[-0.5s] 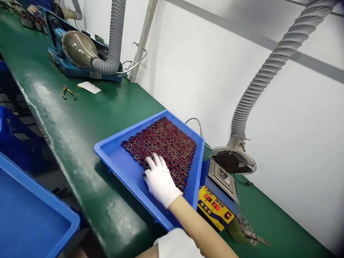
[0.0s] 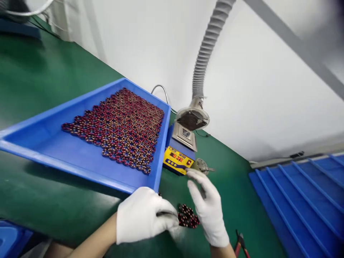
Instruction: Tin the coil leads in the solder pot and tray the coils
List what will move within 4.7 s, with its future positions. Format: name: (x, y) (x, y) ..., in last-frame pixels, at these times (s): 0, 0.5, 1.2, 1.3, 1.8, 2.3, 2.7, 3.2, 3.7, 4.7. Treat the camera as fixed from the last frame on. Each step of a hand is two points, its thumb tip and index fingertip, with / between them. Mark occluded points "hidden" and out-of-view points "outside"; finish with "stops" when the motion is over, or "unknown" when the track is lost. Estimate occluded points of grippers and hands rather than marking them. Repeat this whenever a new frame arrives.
wound ring coil: hidden (207, 188) (247, 171) (250, 175) (231, 165) (233, 164) (228, 163) (232, 164) (236, 168) (230, 169)
left hand: (178, 221)/(176, 225) (193, 192)/(189, 187) (251, 176)/(247, 165) (249, 175)/(246, 171) (227, 163)/(240, 156) (226, 170)/(240, 160) (230, 167)/(241, 157) (211, 169)/(238, 153) (221, 162)/(234, 155) (241, 162)/(239, 152)
right hand: (190, 182)/(187, 176) (202, 192)/(205, 185) (254, 174)/(251, 167) (268, 169)/(257, 175) (237, 165)/(222, 154) (244, 166)/(233, 158) (234, 165)/(224, 155) (249, 164)/(238, 154) (247, 168)/(234, 159) (214, 169)/(226, 172)

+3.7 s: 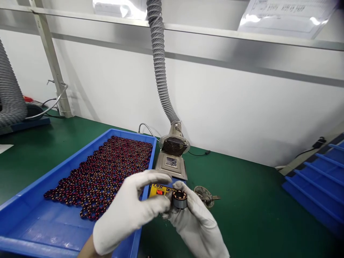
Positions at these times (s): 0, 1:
left hand: (167, 196)/(174, 185) (181, 191)/(181, 179)
right hand: (187, 197)/(179, 188) (173, 204)/(174, 206)

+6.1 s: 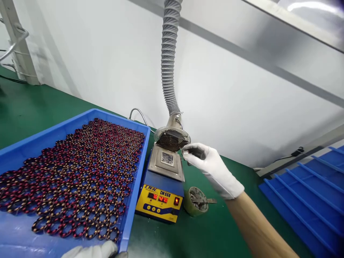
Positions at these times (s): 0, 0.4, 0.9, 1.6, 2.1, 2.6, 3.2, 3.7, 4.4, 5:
wound ring coil: (187, 153) (136, 180) (7, 216) hidden hidden hidden hidden hidden hidden hidden
wound ring coil: hidden hidden hidden outside (199, 251) outside outside (208, 254) (216, 238) (213, 257)
right hand: (183, 154)/(182, 150) (134, 186)/(142, 175) outside/(10, 239) outside (206, 253)/(197, 225) outside outside/(202, 209) (217, 249)/(199, 218) (235, 239)/(211, 219) (228, 255)/(211, 232)

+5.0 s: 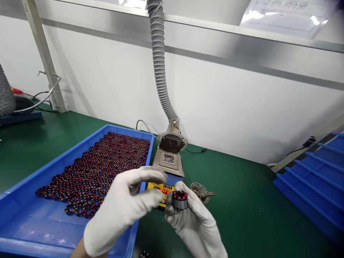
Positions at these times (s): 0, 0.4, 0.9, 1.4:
left hand: (166, 193)/(169, 184) (153, 183)/(154, 181) (162, 186)/(165, 185) (159, 172)/(161, 172)
right hand: (187, 197)/(181, 190) (186, 204)/(181, 203) (175, 202)/(188, 209) (173, 201)/(174, 214)

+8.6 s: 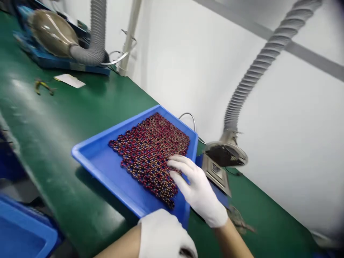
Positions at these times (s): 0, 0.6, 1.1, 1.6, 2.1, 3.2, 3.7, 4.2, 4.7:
wound ring coil: hidden hidden outside outside (308, 257) (306, 257) outside (311, 248) (307, 254)
left hand: outside (202, 240)/(190, 247) outside outside outside/(333, 257) (305, 234)/(314, 239) (307, 244)/(334, 257) (319, 244)/(339, 249) (319, 233)/(302, 216)

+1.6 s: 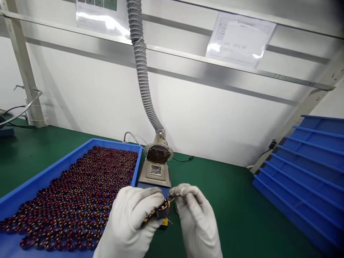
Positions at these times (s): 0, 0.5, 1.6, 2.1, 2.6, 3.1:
wound ring coil: (162, 209) (159, 210) (157, 211) (155, 214) (163, 201) (161, 207)
left hand: (156, 210)/(161, 200) (160, 210)/(165, 198) (144, 195)/(143, 196) (142, 203)/(142, 204) (142, 198)/(142, 195) (146, 189)/(144, 183)
right hand: (185, 193)/(179, 196) (163, 205)/(159, 195) (162, 206)/(156, 199) (163, 209)/(156, 198) (156, 210)/(168, 206) (159, 210)/(162, 215)

